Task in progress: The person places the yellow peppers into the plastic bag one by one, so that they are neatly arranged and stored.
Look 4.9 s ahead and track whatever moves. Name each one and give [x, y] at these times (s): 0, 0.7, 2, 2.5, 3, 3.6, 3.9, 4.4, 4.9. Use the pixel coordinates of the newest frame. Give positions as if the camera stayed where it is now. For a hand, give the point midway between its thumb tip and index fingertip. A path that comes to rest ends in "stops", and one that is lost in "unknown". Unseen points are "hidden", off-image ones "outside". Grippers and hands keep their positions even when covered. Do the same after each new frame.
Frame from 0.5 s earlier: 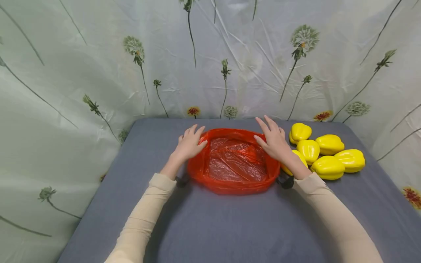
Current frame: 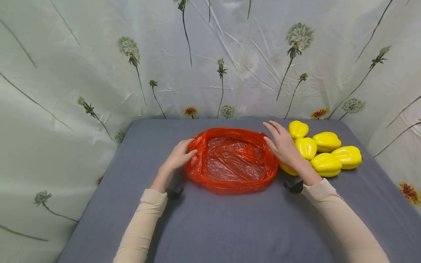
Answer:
yellow bell pepper: [289, 165] [289, 165] [288, 162] [287, 164] [287, 161] [284, 152] [270, 149] [248, 146] [230, 145]
left hand: [193, 145] [192, 153] stops
right hand: [264, 131] [286, 142] [289, 154] [287, 158] [288, 155] [287, 146] [274, 144] [250, 140] [231, 139]

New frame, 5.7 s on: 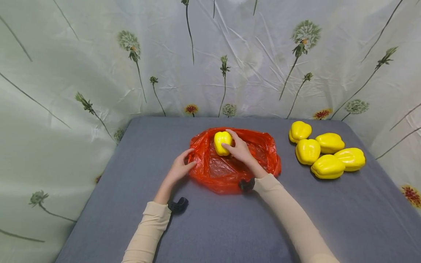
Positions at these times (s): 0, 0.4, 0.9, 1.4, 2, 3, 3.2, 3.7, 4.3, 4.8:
yellow bell pepper: [308, 151] [308, 151] [308, 151] [308, 151] [308, 151] [308, 151] [308, 151] [308, 152] [304, 151] [297, 149]
right hand: [222, 136] [221, 138] [220, 139] [226, 140] [260, 135] [309, 137] [316, 137] [319, 141] [306, 144] [293, 146]

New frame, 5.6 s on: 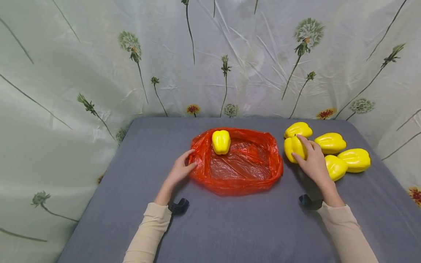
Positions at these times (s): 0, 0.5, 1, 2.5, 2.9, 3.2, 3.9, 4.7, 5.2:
yellow bell pepper: [295, 149] [289, 144] [281, 143] [246, 147] [242, 146] [241, 145] stops
right hand: [296, 144] [291, 141] [283, 139] [246, 141] [243, 140] [242, 139] [240, 141] [249, 141] [269, 134]

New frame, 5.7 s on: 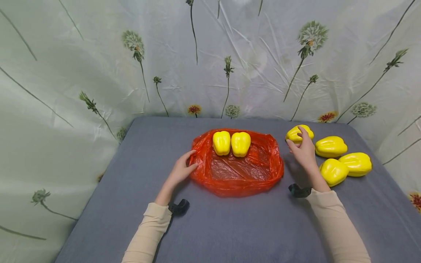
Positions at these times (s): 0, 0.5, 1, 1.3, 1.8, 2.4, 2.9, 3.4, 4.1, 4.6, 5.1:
yellow bell pepper: [299, 134] [299, 135] [301, 135] [301, 135] [298, 134] [291, 133] [291, 135] [292, 138] [287, 139] [273, 147] [262, 152]
right hand: [293, 133] [304, 132] [310, 132] [311, 132] [305, 132] [295, 133] [295, 133] [297, 135] [291, 137] [277, 144] [265, 148]

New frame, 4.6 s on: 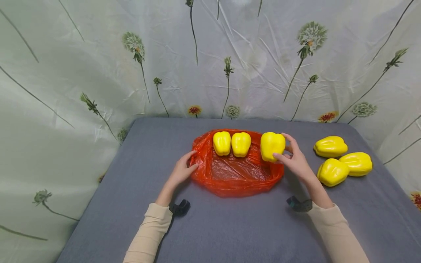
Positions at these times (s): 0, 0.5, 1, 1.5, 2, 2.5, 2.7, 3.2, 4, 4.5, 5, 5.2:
yellow bell pepper: [273, 147] [262, 152] [261, 148] stops
right hand: [278, 144] [266, 148] [265, 145] [265, 144] [266, 142] [281, 142] [289, 144] [315, 147] [352, 155] [352, 163] [340, 164] [332, 162]

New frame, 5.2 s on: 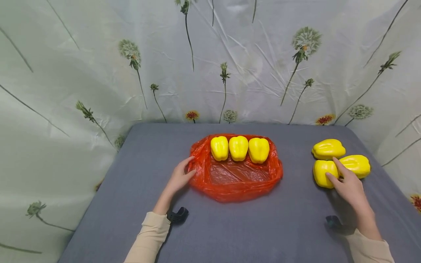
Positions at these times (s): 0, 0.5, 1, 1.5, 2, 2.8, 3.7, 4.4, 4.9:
yellow bell pepper: [326, 174] [325, 176] [321, 169] [310, 165] [295, 162] [256, 163] [230, 175] [223, 174] [219, 175]
right hand: [331, 165] [328, 166] [326, 161] [317, 158] [301, 155] [260, 157] [232, 167] [224, 167] [222, 171]

